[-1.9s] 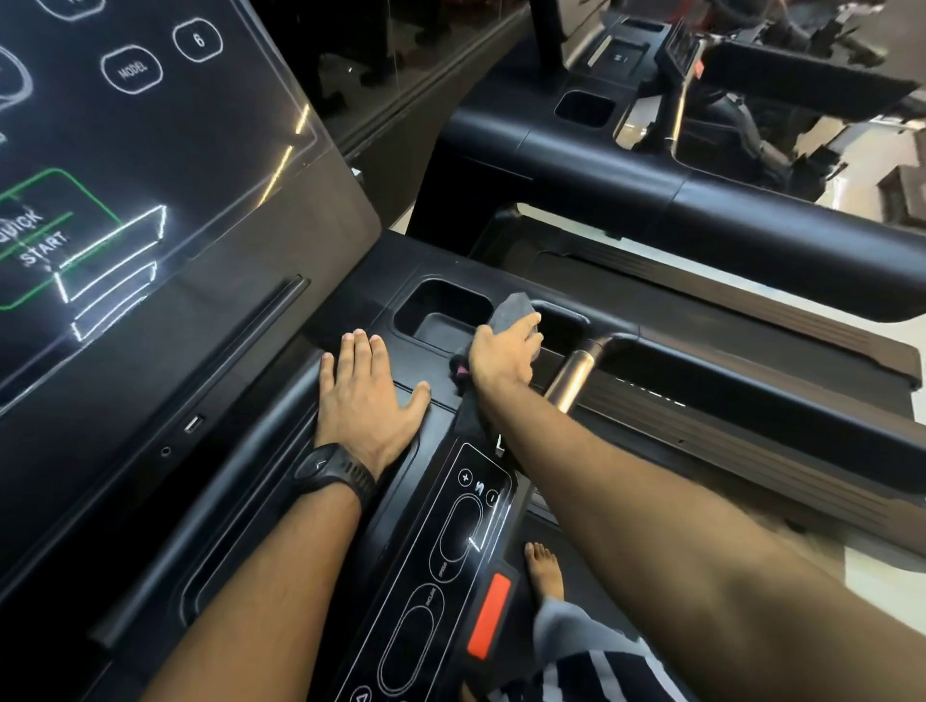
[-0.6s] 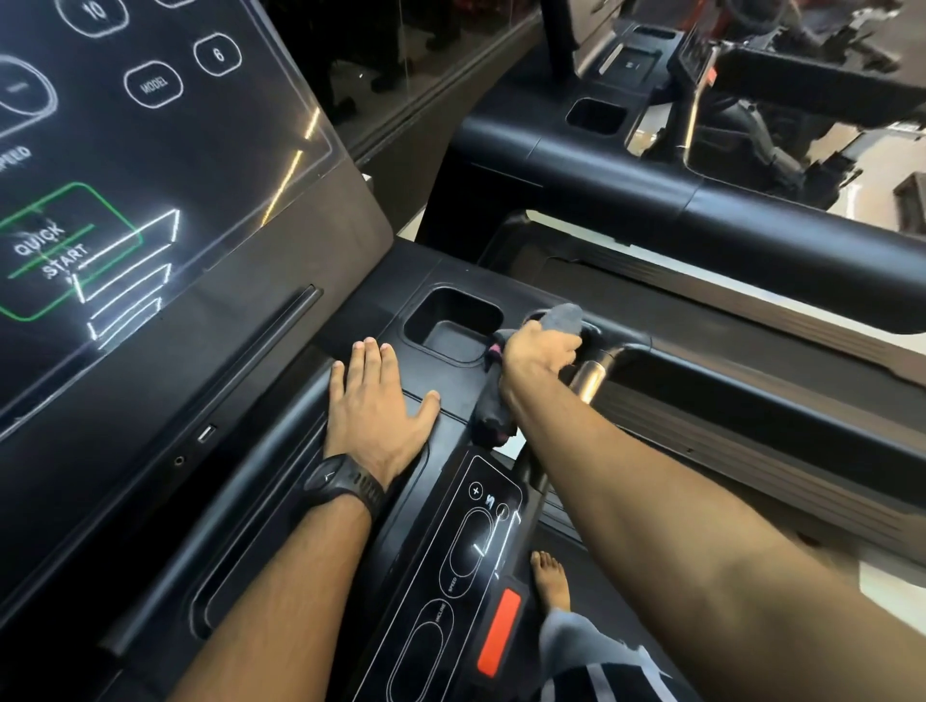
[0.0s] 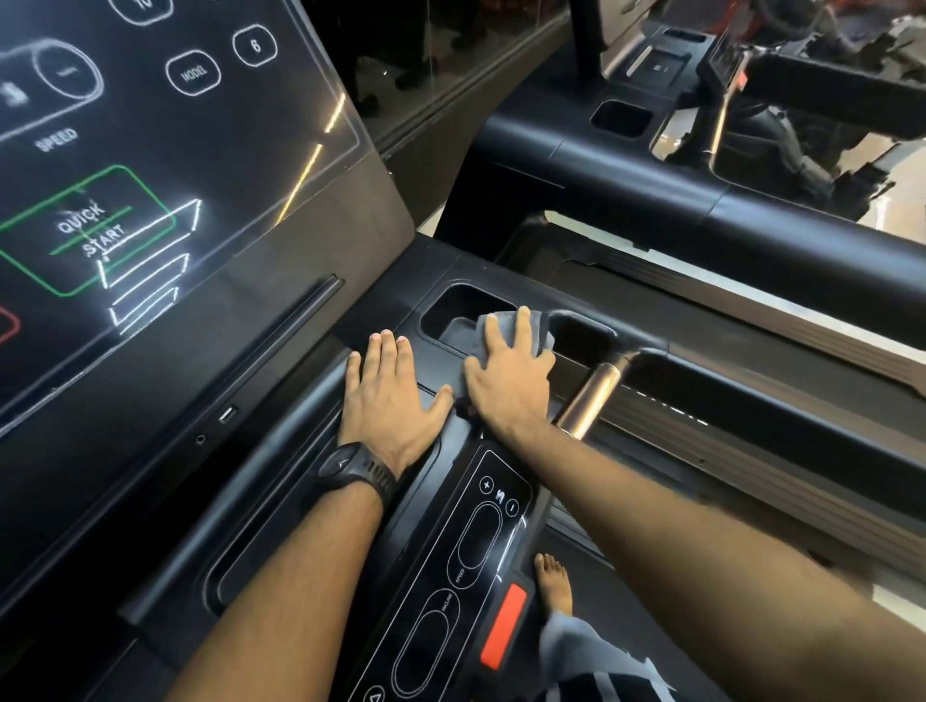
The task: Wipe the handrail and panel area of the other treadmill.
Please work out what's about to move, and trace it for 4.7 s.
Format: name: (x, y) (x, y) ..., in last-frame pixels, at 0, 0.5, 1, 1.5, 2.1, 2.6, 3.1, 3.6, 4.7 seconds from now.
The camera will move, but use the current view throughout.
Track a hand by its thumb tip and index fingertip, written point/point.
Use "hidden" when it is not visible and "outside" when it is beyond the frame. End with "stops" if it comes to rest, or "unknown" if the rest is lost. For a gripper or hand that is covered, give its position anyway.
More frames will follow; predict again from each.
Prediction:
grey and pink cleaning cloth: (506, 336) (532, 302) (515, 268) (476, 256) (456, 263) (434, 268) (411, 228) (409, 230) (439, 255)
left hand: (444, 381)/(396, 330) (445, 380)/(399, 327) (452, 359)/(409, 308) (452, 353)/(410, 311) (453, 348)/(412, 310) (452, 349)/(408, 320) (458, 332)/(420, 303) (455, 332)/(418, 300) (455, 342)/(426, 326)
right hand: (478, 350)/(499, 309) (496, 314)/(511, 274) (481, 271)/(490, 242) (450, 263)/(443, 234) (420, 282)/(394, 258) (409, 312)/(370, 301) (372, 258)/(348, 238) (368, 256)/(339, 240) (427, 286)/(389, 273)

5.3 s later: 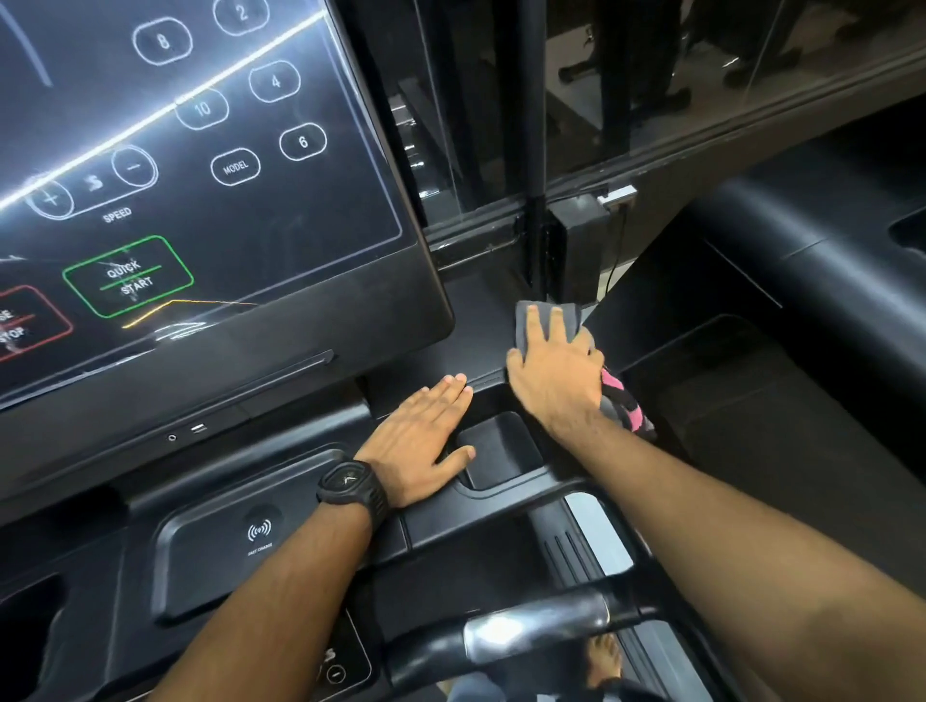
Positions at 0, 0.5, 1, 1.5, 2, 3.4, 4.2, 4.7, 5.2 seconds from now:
grey and pink cleaning cloth: (564, 344) (542, 321) (523, 300) (536, 281) (546, 326) (546, 333) (516, 281) (541, 316) (560, 378)
left hand: (472, 446)/(470, 382) (484, 427)/(484, 364) (483, 419)/(488, 360) stops
right hand: (513, 347)/(527, 306) (522, 330)/(525, 291) (501, 307)/(499, 273) (509, 286)/(517, 258) (531, 294)/(540, 283) (511, 335)/(526, 297) (485, 286)/(490, 255) (526, 294)/(537, 289) (545, 320)/(571, 322)

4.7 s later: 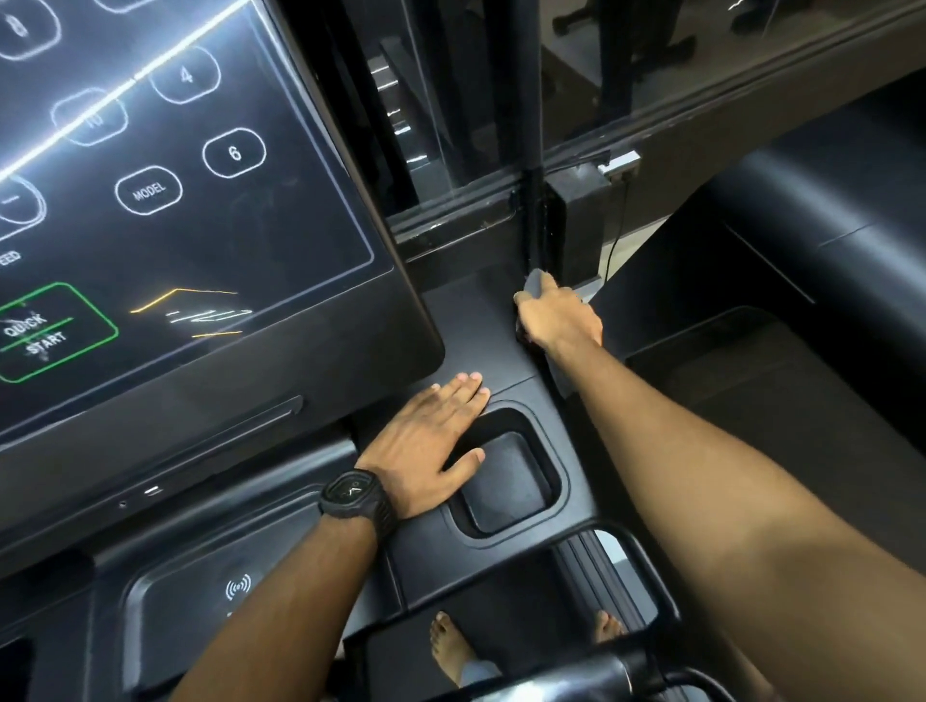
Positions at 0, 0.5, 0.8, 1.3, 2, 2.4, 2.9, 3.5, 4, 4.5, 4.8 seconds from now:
grey and pink cleaning cloth: (544, 321) (566, 392) (578, 402) (602, 429) (621, 463) (605, 427) (573, 389) (541, 367) (616, 455) (619, 474) (564, 469)
left hand: (481, 447)/(486, 386) (480, 448)/(485, 386) (481, 449)/(486, 385) (482, 450)/(485, 386) (482, 451)/(484, 387) (484, 451)/(484, 387) (481, 451)/(479, 387) (477, 447)/(472, 387) (477, 459)/(479, 395) (468, 464)/(479, 404) (453, 458)/(463, 402)
right hand: (527, 298)/(539, 289) (549, 330)/(578, 328) (556, 341)/(592, 337) (577, 364)/(609, 373) (581, 397)/(638, 395) (551, 436)/(577, 379) (514, 406)/(527, 349) (497, 388)/(501, 332) (582, 402)/(627, 381) (567, 456)/(612, 407) (504, 487)/(535, 422)

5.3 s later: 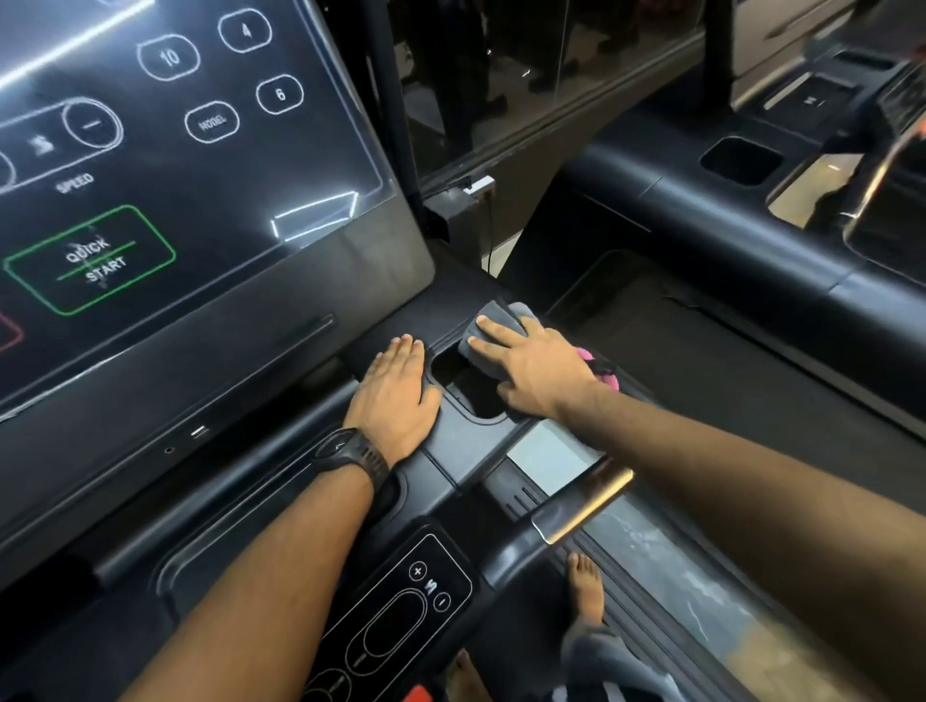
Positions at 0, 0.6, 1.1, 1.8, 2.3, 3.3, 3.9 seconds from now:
grey and pink cleaning cloth: (514, 340) (498, 333) (514, 324) (528, 325) (537, 416) (529, 355) (490, 319)
left hand: (430, 380)/(415, 333) (419, 383)/(404, 335) (421, 387)/(407, 338) (420, 384)/(407, 336) (418, 384)/(406, 340) stops
right hand: (499, 382)/(469, 333) (510, 372)/(459, 348) (517, 375)/(476, 386) (511, 371)/(495, 372) (501, 396)/(477, 392) (515, 382)/(509, 382) (499, 356)/(474, 379)

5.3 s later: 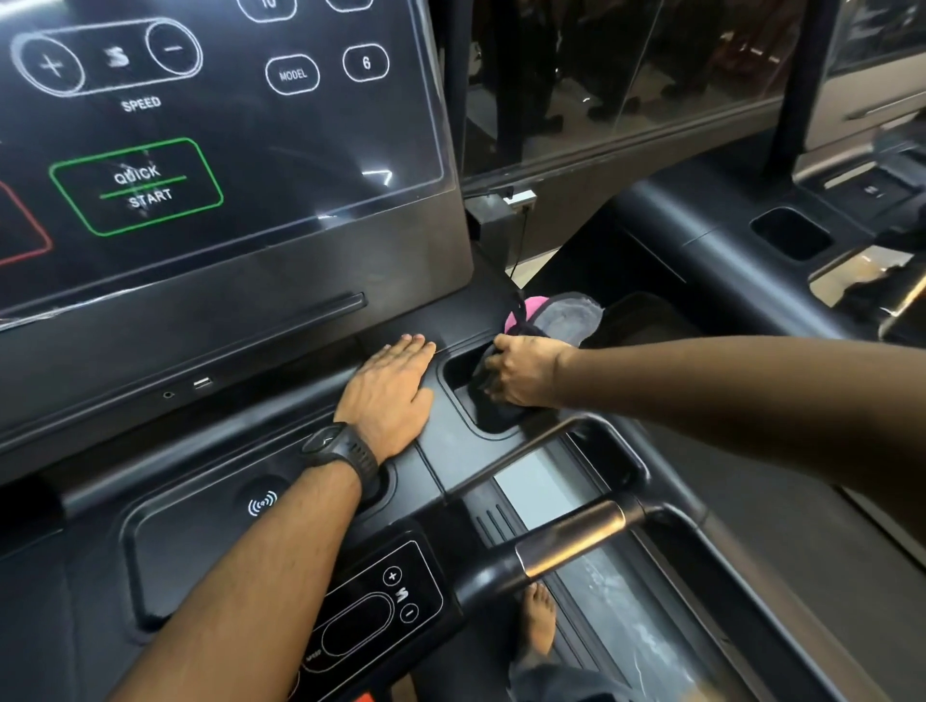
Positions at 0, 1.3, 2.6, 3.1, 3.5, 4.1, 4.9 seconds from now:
grey and pink cleaning cloth: (532, 347) (500, 423) (547, 371) (590, 402) (580, 383) (586, 378) (577, 362)
left hand: (419, 387)/(428, 337) (420, 381)/(427, 338) (422, 383)/(431, 339) (445, 391)/(448, 345) (475, 394)/(463, 338) (501, 375)/(488, 322) (534, 381)/(513, 320)
right hand: (512, 394)/(503, 394) (535, 430)/(509, 429) (535, 398)/(506, 392) (566, 420)/(564, 354) (532, 383)/(547, 342) (551, 357)/(573, 327) (542, 357)/(553, 320)

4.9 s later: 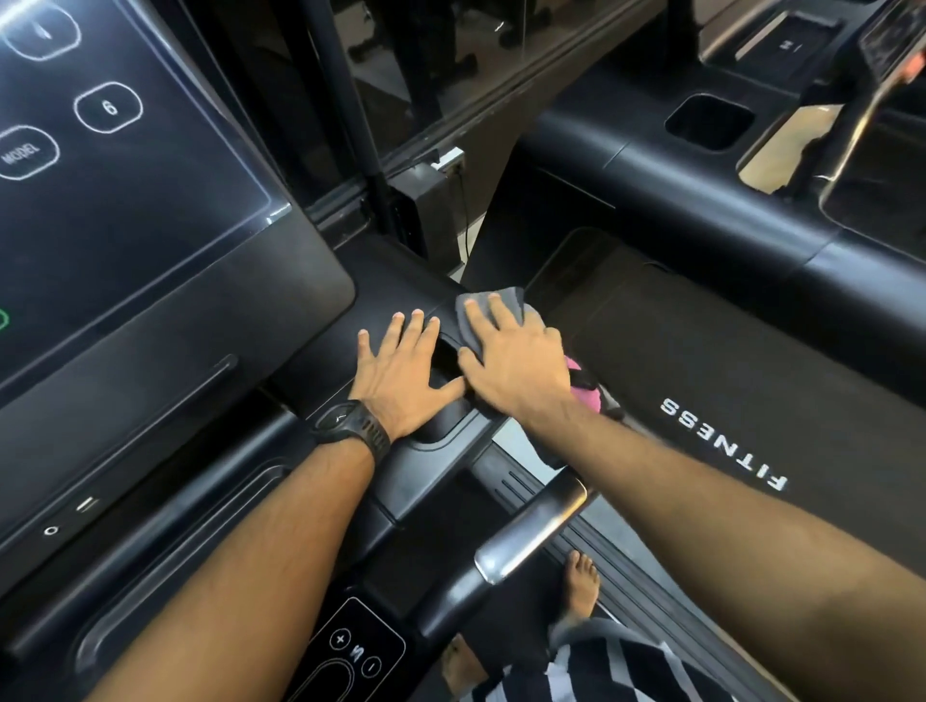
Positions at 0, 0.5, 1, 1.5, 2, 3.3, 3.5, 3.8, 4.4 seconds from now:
grey and pink cleaning cloth: (509, 336) (532, 369) (533, 347) (562, 398) (553, 369) (605, 433) (602, 424) (602, 421) (614, 407)
left hand: (467, 371)/(432, 312) (471, 359)/(444, 303) (483, 374)/(464, 311) (501, 383)/(468, 316) (505, 378)/(479, 314) (539, 392)/(501, 323) (537, 390)/(503, 321) (537, 390)/(511, 325) (548, 396)/(528, 332)
right hand: (471, 342)/(475, 298) (504, 309)/(518, 295) (502, 346)/(515, 310) (543, 337)/(555, 336) (538, 341)/(548, 322) (592, 365)/(596, 369) (575, 363)/(577, 346) (587, 369)/(587, 360) (578, 385)/(588, 358)

